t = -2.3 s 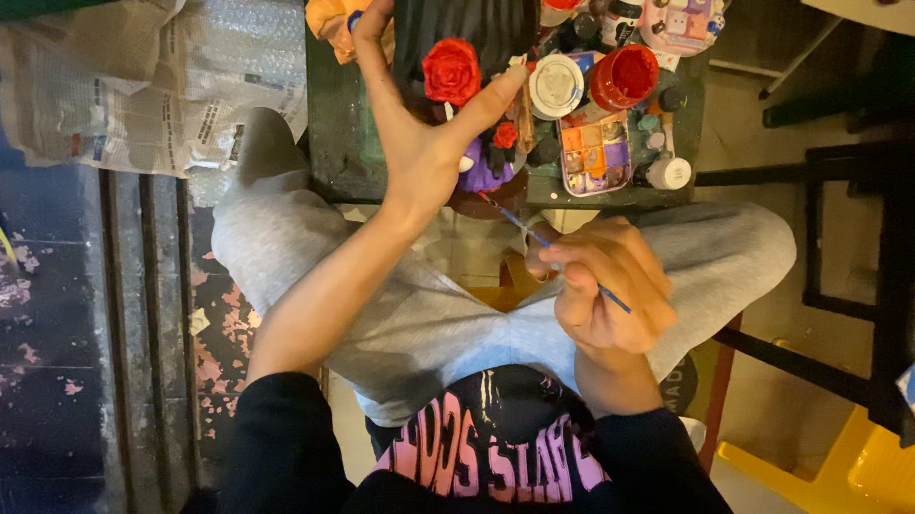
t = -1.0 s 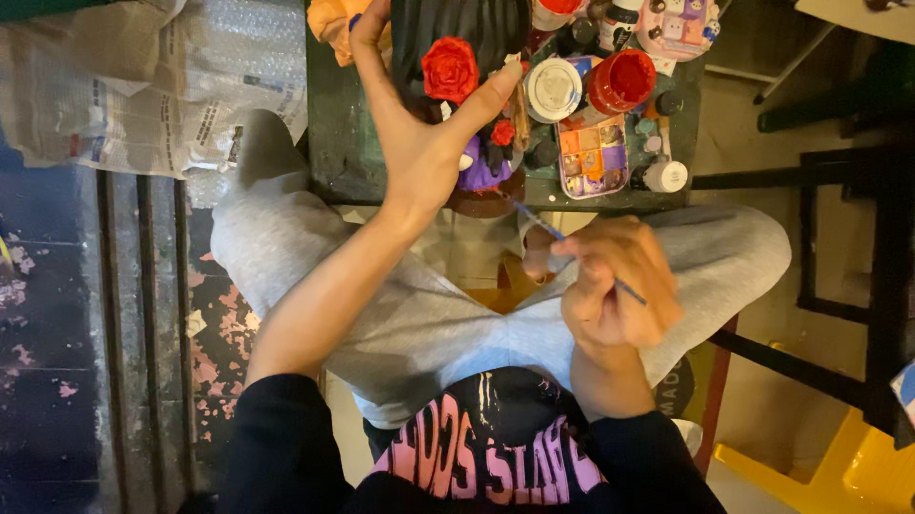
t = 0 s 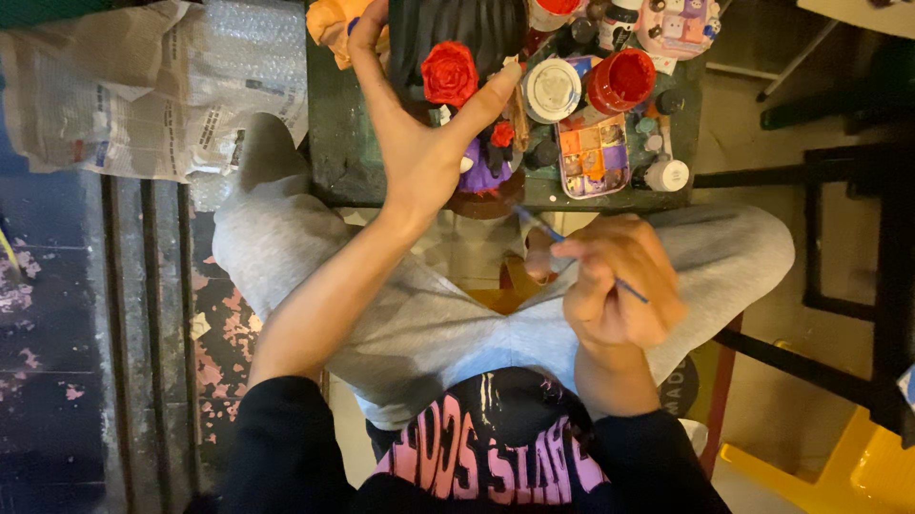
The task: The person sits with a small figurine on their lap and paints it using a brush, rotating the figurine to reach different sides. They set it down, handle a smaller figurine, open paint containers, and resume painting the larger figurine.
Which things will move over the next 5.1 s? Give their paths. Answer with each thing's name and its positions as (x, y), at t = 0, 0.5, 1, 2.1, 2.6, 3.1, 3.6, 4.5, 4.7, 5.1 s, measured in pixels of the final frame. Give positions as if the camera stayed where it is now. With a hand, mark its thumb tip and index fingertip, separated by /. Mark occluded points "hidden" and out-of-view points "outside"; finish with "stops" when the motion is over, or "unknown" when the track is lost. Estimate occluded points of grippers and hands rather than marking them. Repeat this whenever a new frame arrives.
black-haired doll figurine with red roses: (465, 91) (462, 94) (474, 96) (481, 125) (478, 118) (479, 117) (474, 102) (474, 94) stops
thin blue paintbrush: (575, 251) (598, 239) (621, 284) (586, 303) (605, 305) (587, 293) (546, 296) (596, 259) (584, 267) (591, 262)
left hand: (504, 85)/(390, 15) (504, 88)/(389, 11) (494, 124)/(388, 5) (451, 161)/(460, 79) (447, 151)/(462, 71) (456, 148)/(470, 77) (474, 109)/outside (473, 100)/outside (474, 97)/outside (471, 97)/outside
right hand: (592, 248)/(581, 241) (625, 237)/(601, 233) (663, 310)/(643, 281) (614, 338)/(590, 288) (637, 349)/(605, 297) (618, 317)/(592, 277) (514, 315)/(539, 283) (626, 255)/(605, 253) (606, 278)/(589, 260) (620, 267)/(596, 255)

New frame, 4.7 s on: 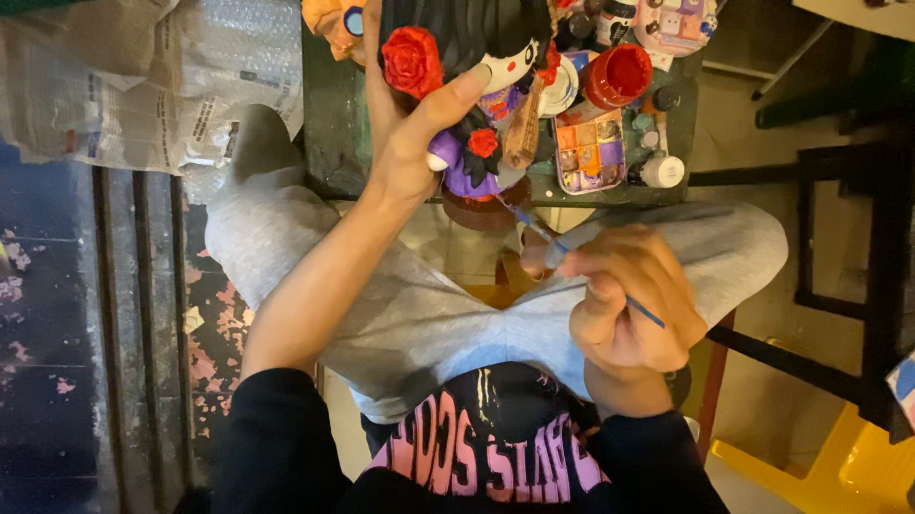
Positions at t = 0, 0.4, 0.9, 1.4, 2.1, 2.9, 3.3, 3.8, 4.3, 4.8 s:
black-haired doll figurine with red roses: (470, 86) (467, 86) (465, 84) (455, 86) (450, 84) (448, 78) (453, 76) (490, 107) (525, 108) (528, 99)
thin blue paintbrush: (579, 260) (586, 255) (591, 247) (580, 246) (572, 241) (556, 245) (678, 243) (663, 100) (655, 76) (660, 78)
left hand: (470, 89)/outside (467, 89)/outside (464, 85)/outside (481, 79)/(380, 2) (494, 72)/(371, 8) (498, 72)/(362, 5) (479, 68)/outside (493, 152)/(400, 21) (552, 177)/(440, 5) (544, 158)/(500, 18)
right hand: (601, 270)/(584, 252) (615, 259)/(590, 248) (621, 250)/(596, 243) (598, 253)/(577, 246) (587, 247)/(574, 245) (574, 239)/(565, 244) (734, 272)/(694, 251) (676, 219)/(676, 173) (686, 150)/(672, 99) (603, 129)/(568, 79)

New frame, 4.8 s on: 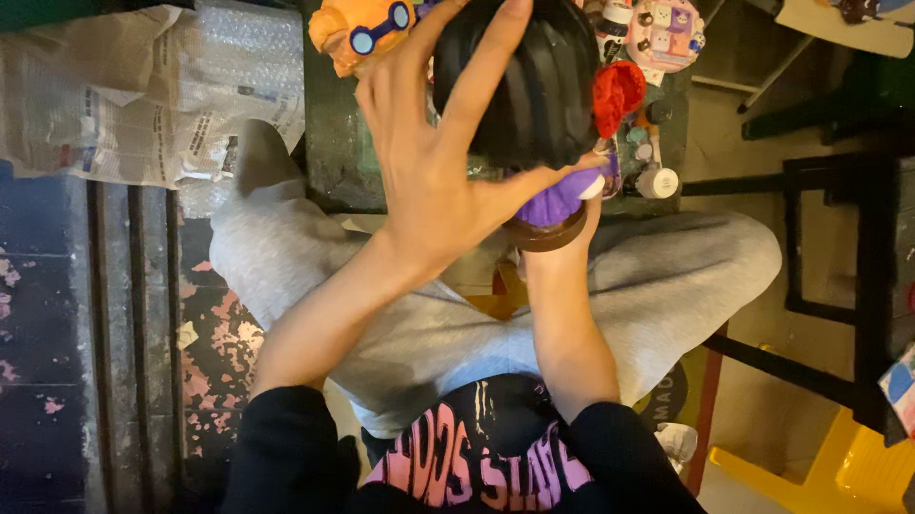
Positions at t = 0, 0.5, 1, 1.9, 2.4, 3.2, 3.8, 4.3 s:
black-haired doll figurine with red roses: (529, 114) (532, 124) (476, 159) (431, 247) (439, 230) (431, 140) (420, 149) (415, 139)
thin blue paintbrush: (655, 94) (661, 97) (589, 166) (683, 284) (675, 246) (643, 297) (631, 291) (609, 295)
left hand: (546, 171)/(506, 39) (450, 265)/(463, 31) (353, 81)/(452, 57) (324, 303)/(419, 228) (342, 285)/(449, 186) (341, 110)/(381, 56) (352, 78)/(398, 67) (343, 70)/(390, 59)
right hand: (601, 143)/(565, 94) (680, 195)/(665, 147) (619, 268)/(608, 231) (795, 319)/(738, 293) (763, 255)/(713, 246) (694, 344)/(660, 307) (691, 318)/(654, 291) (654, 336)/(620, 300)

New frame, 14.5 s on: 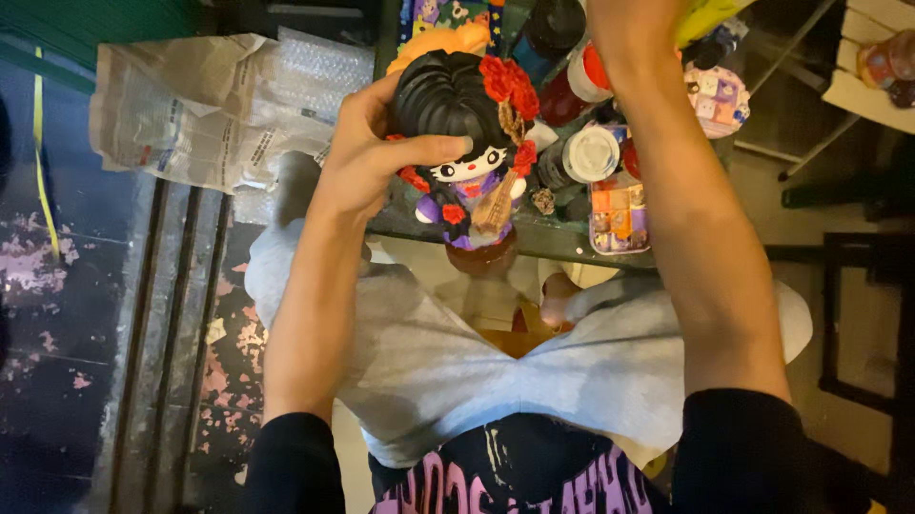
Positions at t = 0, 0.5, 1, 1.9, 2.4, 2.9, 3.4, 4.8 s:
black-haired doll figurine with red roses: (463, 154) (466, 153) (460, 152) (430, 171) stops
thin blue paintbrush: hidden hidden hidden (591, 295) (600, 295) (594, 283) (564, 294) (555, 281)
small crumpled paint-stained tissue: (543, 201) (543, 201) (543, 201) (543, 201) (543, 201) (518, 193) (563, 261) (556, 239)
left hand: (456, 152)/(455, 84) (457, 151)/(458, 87) (481, 173)/(455, 84) (446, 214)/(407, 126) (435, 218)/(413, 200) (504, 222)/(521, 193) (542, 274)/(555, 262) (551, 248)/(522, 228)

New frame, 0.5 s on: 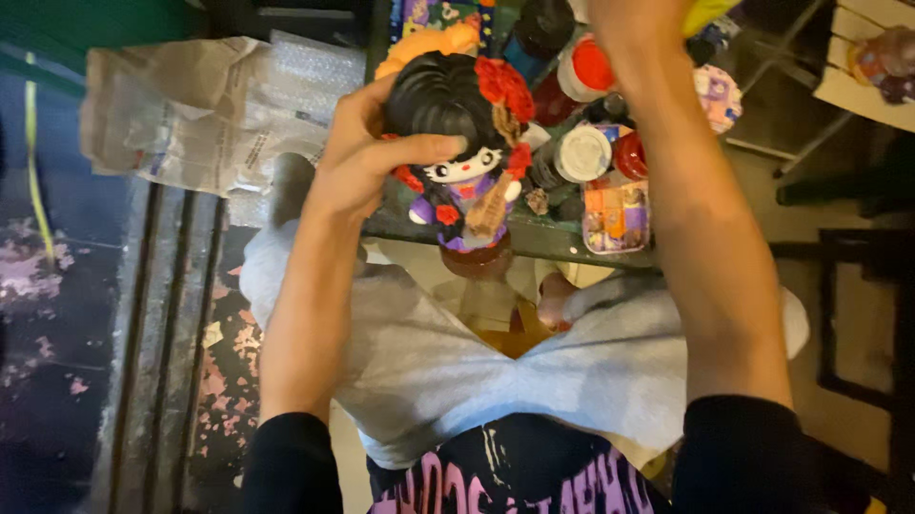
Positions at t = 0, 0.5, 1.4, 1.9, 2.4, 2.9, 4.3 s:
black-haired doll figurine with red roses: (457, 154) (452, 153) (422, 172) stops
thin blue paintbrush: hidden hidden (587, 294) (595, 295) (589, 283) (559, 293) (550, 281)
small crumpled paint-stained tissue: (538, 201) (538, 201) (538, 201) (538, 201) (512, 194) (558, 261) (551, 239)
left hand: (448, 152)/(448, 89) (472, 174)/(446, 85) (439, 215)/(399, 127) (427, 219)/(404, 202) (499, 222)/(515, 194) (537, 274)/(549, 262) (545, 248)/(516, 228)

